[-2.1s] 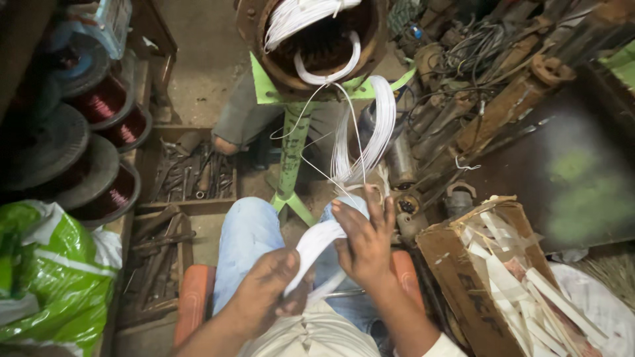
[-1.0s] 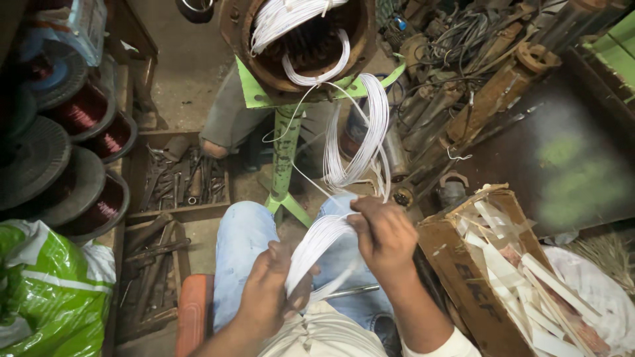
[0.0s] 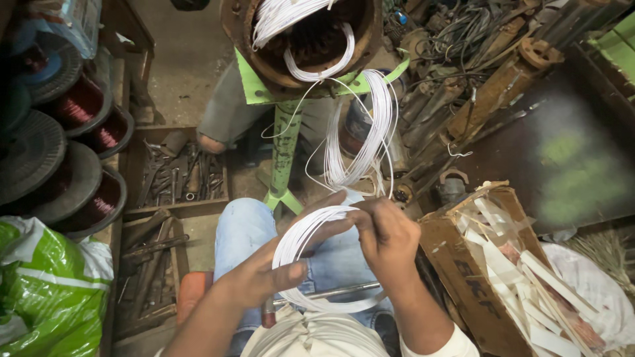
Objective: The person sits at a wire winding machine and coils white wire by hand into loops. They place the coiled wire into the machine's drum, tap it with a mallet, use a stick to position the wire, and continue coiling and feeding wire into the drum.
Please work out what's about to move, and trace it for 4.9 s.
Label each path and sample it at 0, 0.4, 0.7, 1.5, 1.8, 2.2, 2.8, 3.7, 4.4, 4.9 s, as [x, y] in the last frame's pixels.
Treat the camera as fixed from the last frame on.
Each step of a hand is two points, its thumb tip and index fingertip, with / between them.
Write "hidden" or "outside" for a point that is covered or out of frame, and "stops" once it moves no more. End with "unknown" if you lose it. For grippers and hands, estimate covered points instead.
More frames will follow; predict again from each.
coil of white wire: [322, 258] [310, 237] [313, 245] [322, 246] [330, 248] [298, 250] [308, 255] [305, 255] stops
left hand: [299, 271]/[334, 225] [288, 249]/[307, 176] [272, 241]/[298, 189] [275, 244]/[309, 191] [286, 241]/[316, 202] [248, 240]/[284, 201] [270, 252]/[306, 209] stops
right hand: [359, 209]/[360, 209] [342, 291]/[381, 216] [358, 285]/[382, 232] [333, 293]/[329, 280] [331, 290]/[329, 287] [419, 234]/[428, 221] [401, 233]/[413, 229] [402, 233]/[409, 233] stops

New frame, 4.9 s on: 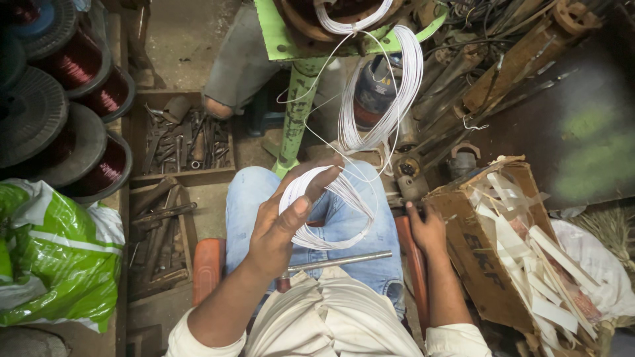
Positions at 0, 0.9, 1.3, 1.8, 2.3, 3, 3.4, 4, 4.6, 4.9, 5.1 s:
right hand: [408, 201]/[417, 203] [408, 201]/[416, 201] [408, 201]/[416, 203] [409, 202]/[415, 203] [408, 201]/[414, 204] [408, 200]/[414, 204] [409, 200]/[416, 204] [409, 200]/[417, 204] [410, 199]/[418, 197] [423, 155]/[430, 139] [398, 87]/[377, 49]

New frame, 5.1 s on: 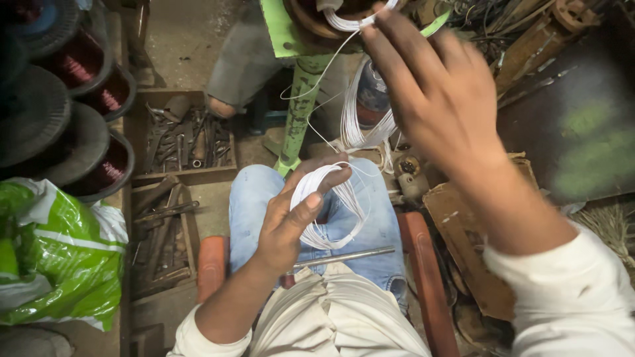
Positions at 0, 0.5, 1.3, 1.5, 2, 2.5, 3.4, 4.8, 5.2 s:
coil of white wire: [327, 206] [328, 208] [327, 207] [325, 207] [325, 208] [322, 207] [323, 205] [345, 185] [404, 123]
left hand: [314, 197]/[334, 161] [320, 199]/[345, 169] [320, 198]/[343, 170] [319, 196]/[343, 168] [317, 196]/[344, 172] [315, 200]/[340, 171] [320, 199]/[345, 172] [324, 174]/[348, 136] [391, 55]/[425, 26]
right hand: [405, 77]/[385, 39] [383, 12]/[394, 14] [386, 1]/outside [382, 4]/outside outside [370, 6]/[371, 6] [386, 7]/outside [386, 149]/[375, 104] [431, 139]/[443, 93]

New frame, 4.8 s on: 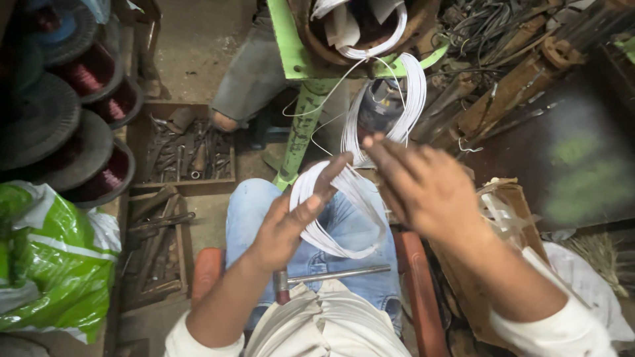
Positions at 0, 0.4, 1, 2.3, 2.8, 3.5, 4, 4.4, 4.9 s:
coil of white wire: [337, 208] [395, 152] [356, 190] [344, 214] [356, 184] [405, 150] [412, 122] [415, 110] [411, 111]
left hand: [318, 198]/[342, 161] [384, 94]/[416, 68] [324, 156]/[350, 127] [322, 194]/[351, 163] [330, 156]/[356, 125] [389, 67]/[415, 38] [367, 50]/[400, 57] [368, 135]/[419, 94] [388, 115]/[383, 80]
right hand: [377, 175]/[369, 133] [420, 167]/[431, 127] [415, 113]/[399, 79] [399, 57]/[391, 30] [389, 169]/[387, 121] [437, 149]/[440, 96] [474, 112]/[455, 50] [478, 93]/[455, 26] [456, 83]/[435, 20]

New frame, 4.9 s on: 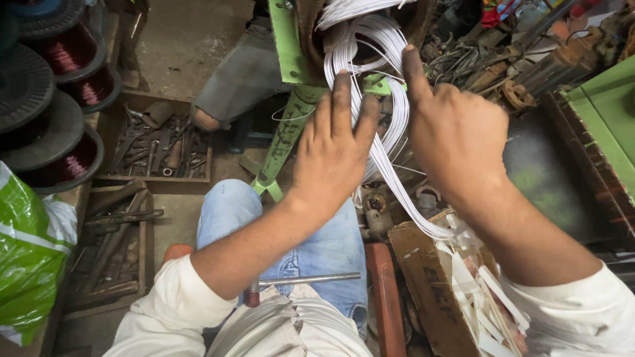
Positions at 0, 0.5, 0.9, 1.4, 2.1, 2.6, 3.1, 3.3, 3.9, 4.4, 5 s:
coil of white wire: [389, 124] [395, 121] [387, 120] [389, 116] [387, 115] [391, 112] [386, 96] [388, 98] [370, 79] [374, 80] [379, 44]
left hand: [368, 126]/[366, 93] [357, 99]/[359, 71] [350, 107]/[351, 69] [353, 107]/[349, 66] [352, 94]/[348, 67] [356, 112]/[359, 85] [341, 101]/[349, 67] [356, 127]/[361, 92] [333, 80]/[338, 56] [341, 103]/[351, 79] [348, 93]/[353, 57]
right hand: [429, 103]/[415, 47] [434, 71]/[416, 20] [417, 63]/[410, 19] [421, 83]/[401, 23] [414, 68]/[405, 18] [414, 63]/[409, 30] [412, 52]/[416, 22] [443, 116]/[413, 73] [405, 60]/[400, 38] [411, 78]/[405, 40] [375, 92]/[365, 41]

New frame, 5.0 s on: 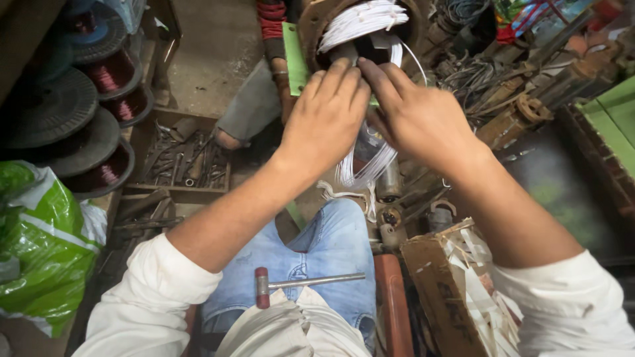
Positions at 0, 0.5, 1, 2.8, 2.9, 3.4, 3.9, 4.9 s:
coil of white wire: [382, 64] [385, 59] [386, 79] stops
rusty motor stator drum: [362, 40] [362, 40] [361, 50] hidden [361, 40] [400, 64] stops
left hand: [355, 108]/[359, 76] [360, 98]/[358, 80] [375, 100]/[362, 84] unknown
right hand: [380, 108]/[370, 62] [379, 89]/[378, 71] [394, 135]/[405, 112] [375, 222]/[376, 215] [380, 217]/[382, 211] [374, 125]/[397, 86] [364, 96]/[380, 69] [368, 121]/[387, 90]

